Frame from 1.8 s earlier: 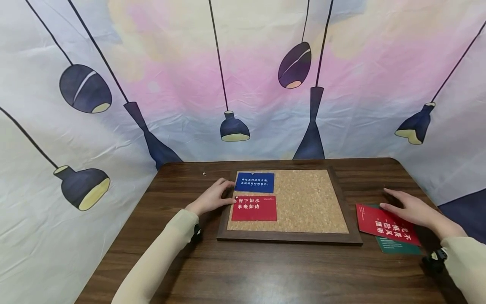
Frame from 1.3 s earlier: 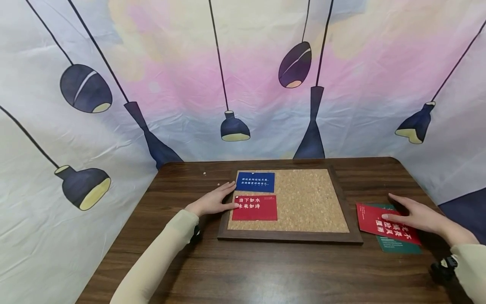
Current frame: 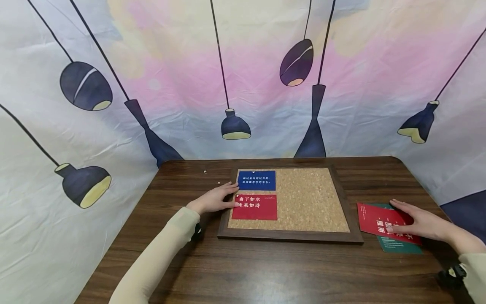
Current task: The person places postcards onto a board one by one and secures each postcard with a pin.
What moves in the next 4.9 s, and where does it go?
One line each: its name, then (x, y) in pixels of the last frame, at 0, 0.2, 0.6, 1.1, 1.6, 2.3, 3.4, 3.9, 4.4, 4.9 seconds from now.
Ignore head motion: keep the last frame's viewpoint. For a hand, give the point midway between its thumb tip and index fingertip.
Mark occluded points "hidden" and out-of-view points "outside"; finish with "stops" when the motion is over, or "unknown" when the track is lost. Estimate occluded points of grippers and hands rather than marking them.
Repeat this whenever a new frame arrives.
red postcard with vertical text: (389, 223) (389, 223) (387, 221) (388, 219) (389, 219) (387, 215) (368, 179) (343, 179) (328, 179) (327, 180)
right hand: (387, 216) (387, 217) (387, 217) (386, 217) (386, 216) (388, 207) (366, 164) (334, 162) (315, 164) (314, 164)

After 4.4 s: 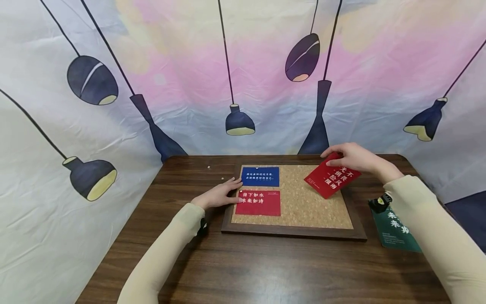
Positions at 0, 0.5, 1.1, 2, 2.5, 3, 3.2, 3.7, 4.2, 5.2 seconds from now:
red postcard with vertical text: (333, 176) (331, 177) (328, 175) (309, 170) (300, 173) (297, 176) (297, 178) (296, 180) stops
right hand: (319, 161) (318, 161) (328, 169) (307, 154) (298, 156) (294, 162) (294, 164) (292, 166) stops

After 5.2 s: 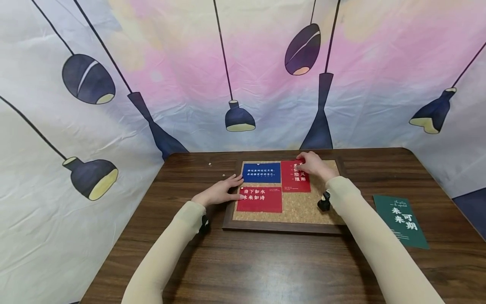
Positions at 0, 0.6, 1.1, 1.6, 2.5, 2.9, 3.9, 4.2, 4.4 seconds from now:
right hand: (291, 163) (292, 164) (292, 164) (303, 160) (294, 176) (291, 181) stops

